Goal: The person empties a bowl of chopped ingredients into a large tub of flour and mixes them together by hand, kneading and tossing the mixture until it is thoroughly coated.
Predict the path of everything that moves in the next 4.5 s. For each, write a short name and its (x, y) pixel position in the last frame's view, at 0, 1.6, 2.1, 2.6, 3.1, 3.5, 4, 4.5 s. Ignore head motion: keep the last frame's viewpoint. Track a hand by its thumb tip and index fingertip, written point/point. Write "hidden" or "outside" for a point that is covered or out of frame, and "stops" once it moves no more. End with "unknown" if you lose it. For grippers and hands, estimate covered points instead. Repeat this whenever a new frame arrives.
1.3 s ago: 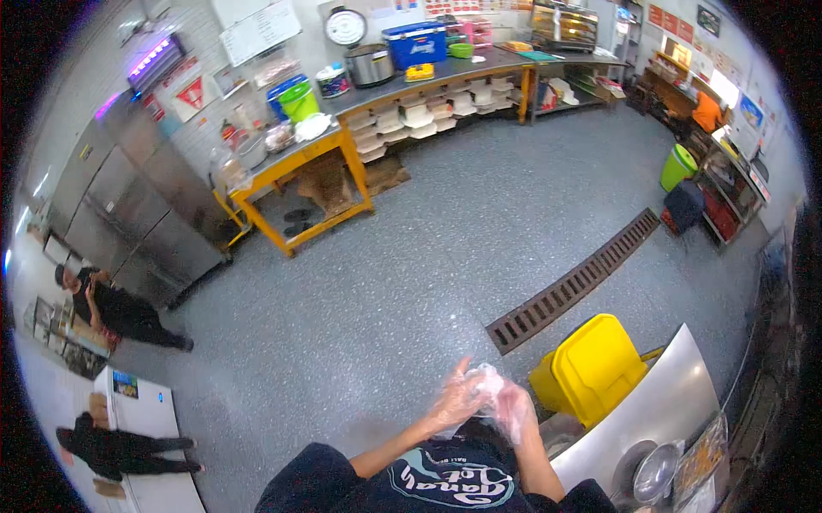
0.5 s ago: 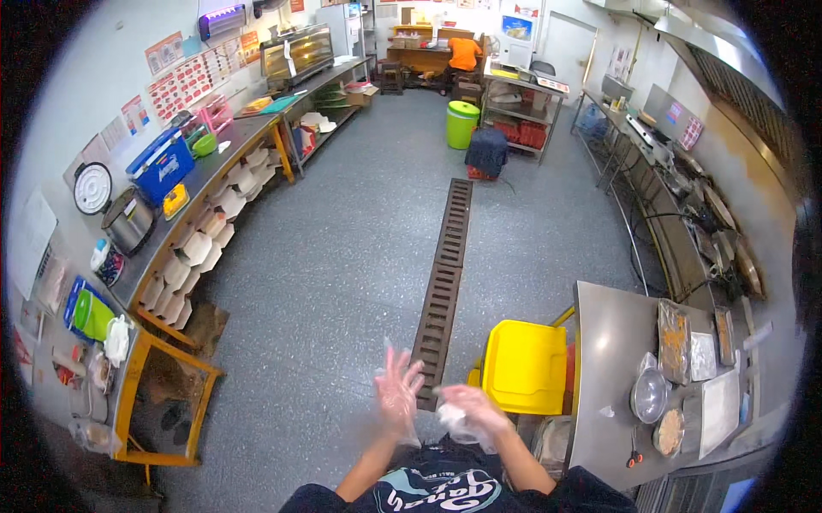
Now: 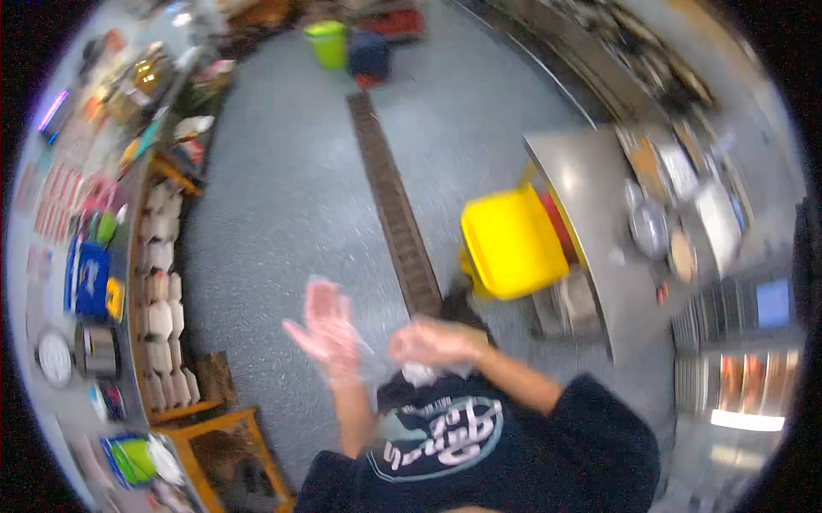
large steel mixing bowl: (682, 258) (682, 258) (682, 258) (683, 257) (736, 234) (733, 220) (715, 217) (709, 229)
lump of chopped meat mixture: (683, 258) (683, 258) (683, 258) (684, 257) (737, 234) hidden hidden hidden
left hand: (282, 325)/(309, 286) (645, 444)/(635, 444) (661, 279)/(654, 277) (665, 260)/(656, 265) (718, 241)/(718, 236) (737, 231)/(740, 216) (711, 240)/(717, 230) (708, 233)/(705, 228)
right hand: (400, 359)/(399, 355) (688, 402)/(676, 399) (673, 410)/(666, 413) (699, 296)/(696, 296) (715, 246)/(706, 251) (719, 207)/(711, 210) (708, 212)/(703, 214) (703, 214)/(700, 219)

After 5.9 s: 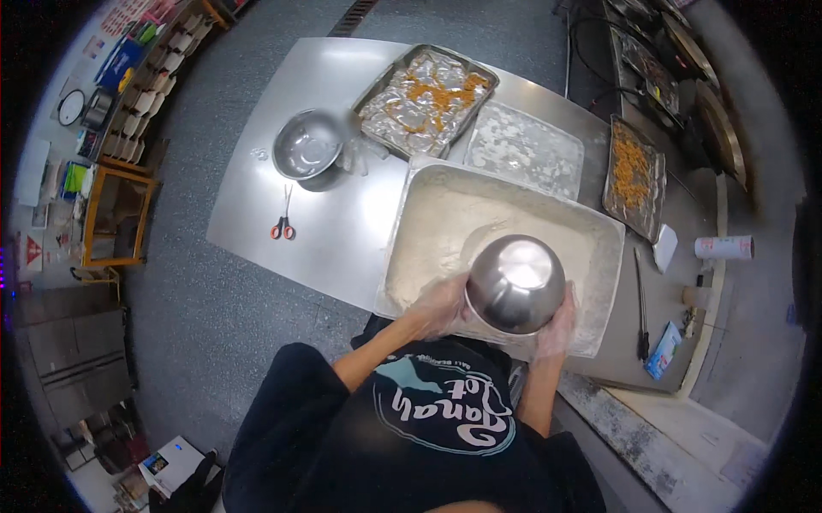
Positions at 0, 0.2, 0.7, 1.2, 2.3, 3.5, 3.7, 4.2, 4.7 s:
large steel mixing bowl: (515, 283) (530, 287) (527, 278) (522, 270) (500, 268) (498, 282) (497, 283) (497, 297) (492, 286)
left hand: (471, 273)/(481, 289) (488, 275)/(502, 285) (493, 242)/(489, 242) (499, 227)/(496, 221) (485, 209)/(487, 196) (457, 236)/(497, 244) (449, 221)/(488, 237) (468, 243)/(475, 245) (457, 216)/(467, 223)
right hand: (573, 282)/(556, 272) (589, 269)/(567, 274) (547, 263)/(548, 283) (569, 253)/(548, 266) (549, 250)/(539, 249) (536, 250)/(519, 245) (543, 246)/(523, 250) (517, 269)/(523, 282) (534, 263)/(515, 271)

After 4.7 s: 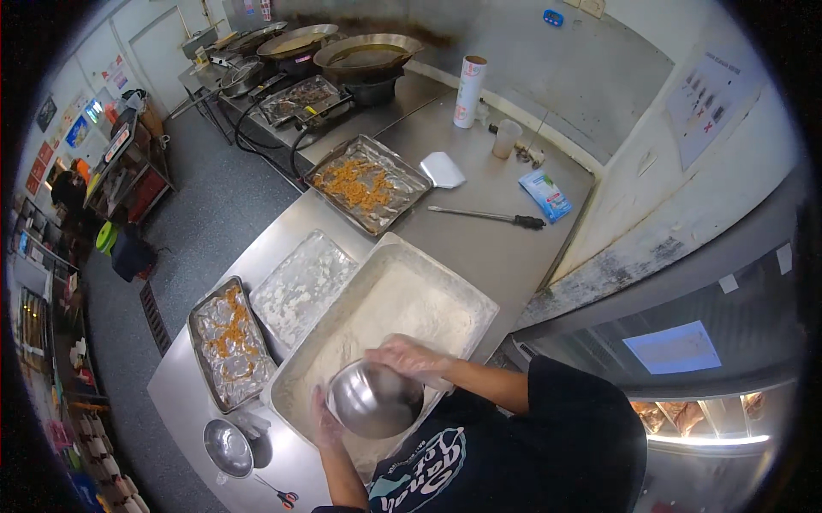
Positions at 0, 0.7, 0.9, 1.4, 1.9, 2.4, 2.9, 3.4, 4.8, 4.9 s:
large steel mixing bowl: (376, 398) (375, 385) (378, 383) (384, 384) (383, 380) (384, 365) (262, 456) (291, 459) stops
left hand: (318, 388)/(331, 379) (354, 390)/(333, 399) (348, 383)/(326, 396) (352, 387)/(335, 398) (350, 373)/(331, 389) (345, 359)/(325, 369) (258, 465)/(254, 463) (280, 451)/(278, 439) (416, 362)/(408, 365) (423, 366)/(415, 367)
right hand: (365, 362)/(372, 373) (388, 355)/(382, 366) (383, 344)/(375, 355) (397, 343)/(381, 361) (400, 338)/(384, 354) (393, 322)/(379, 332) (384, 312)/(384, 318) (380, 366)/(385, 365) (387, 312)/(369, 306) (383, 311)/(368, 299)

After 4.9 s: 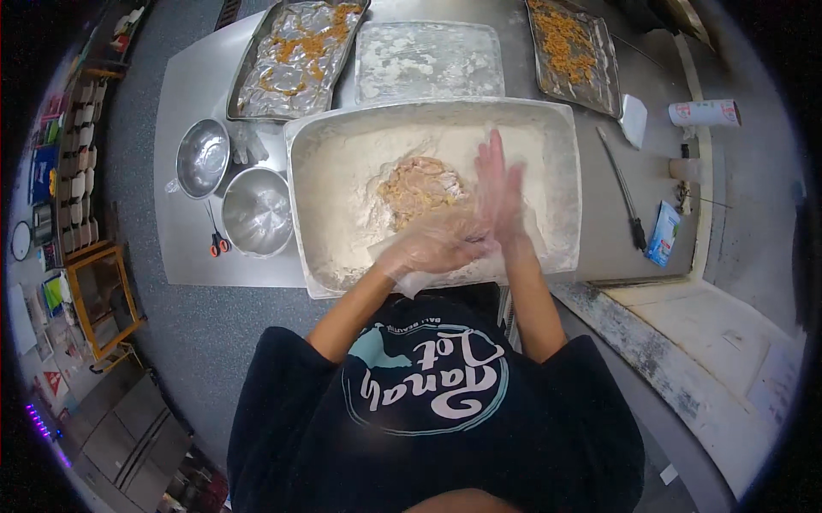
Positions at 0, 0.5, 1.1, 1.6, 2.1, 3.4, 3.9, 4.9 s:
left hand: (489, 250)/(475, 238) (415, 226)/(429, 194) (369, 163)/(356, 155) (414, 167)/(421, 149) (439, 224)/(432, 212) (409, 230)/(407, 203) (405, 167)/(398, 172) (432, 210)/(416, 145)
right hand: (513, 165)/(495, 134) (455, 213)/(451, 179) (522, 149)/(526, 148) (470, 159)/(458, 158) (418, 194)/(433, 153) (467, 187)/(461, 176) (470, 153)/(469, 153) (435, 169)/(438, 148)

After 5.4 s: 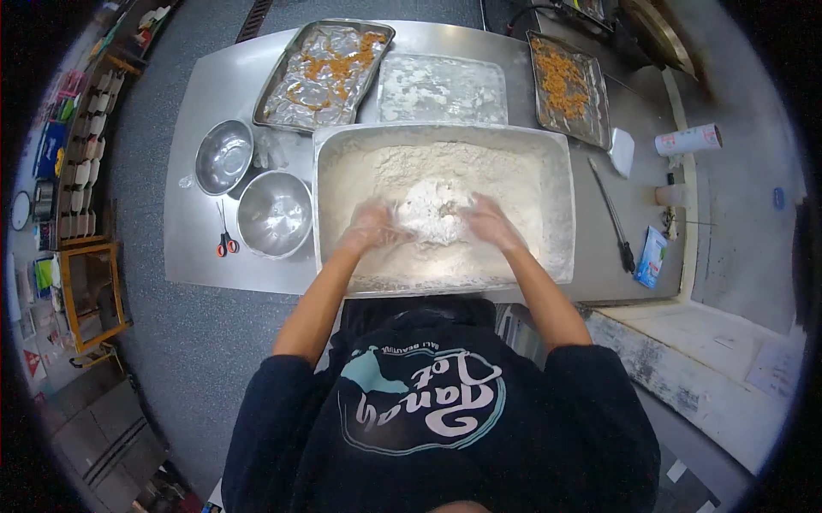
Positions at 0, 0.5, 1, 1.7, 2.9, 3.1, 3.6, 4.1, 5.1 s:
lump of chopped meat mixture: (432, 210) (438, 219) (430, 219) (430, 215) (434, 237) (430, 229) (432, 182) (427, 231) (421, 218)
left hand: (420, 239)/(397, 207) (441, 247)/(436, 196) (427, 251)/(440, 190) (429, 242)/(422, 186) (417, 252)/(411, 227) (425, 239)/(415, 209) (411, 197)/(419, 171) (406, 242)/(405, 223) (381, 285)/(381, 274)
right hand: (465, 210)/(475, 190) (440, 235)/(440, 203) (427, 232)/(433, 196) (432, 213)/(441, 182) (451, 255)/(446, 223) (446, 248)/(445, 212) (450, 203)/(446, 172) (446, 245)/(450, 224) (476, 280)/(482, 260)

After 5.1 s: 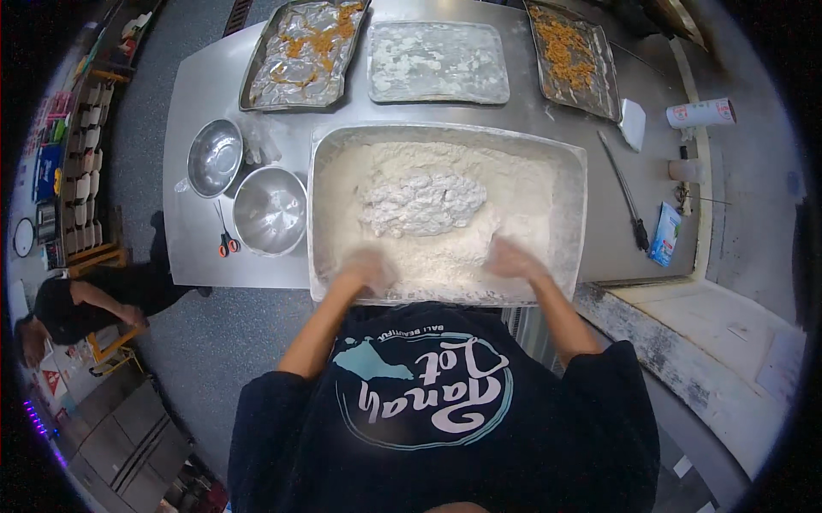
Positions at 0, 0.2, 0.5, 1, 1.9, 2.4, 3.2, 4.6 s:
lump of chopped meat mixture: (423, 203) (423, 203) (427, 203) (434, 189) (430, 204) (422, 197) (449, 204) (422, 199)
left hand: (385, 273)/(385, 262) (432, 269)/(433, 244) (413, 225)/(405, 197) (401, 197)/(395, 186) (403, 231)/(395, 196) (414, 205)/(413, 196) (451, 241)/(424, 194) (413, 193)/(402, 180)
right hand: (484, 262)/(489, 241) (438, 263)/(445, 242) (446, 224)/(450, 184) (453, 203)/(454, 165) (482, 217)/(498, 175) (496, 208)/(495, 195) (468, 221)/(475, 189) (479, 219)/(483, 202)

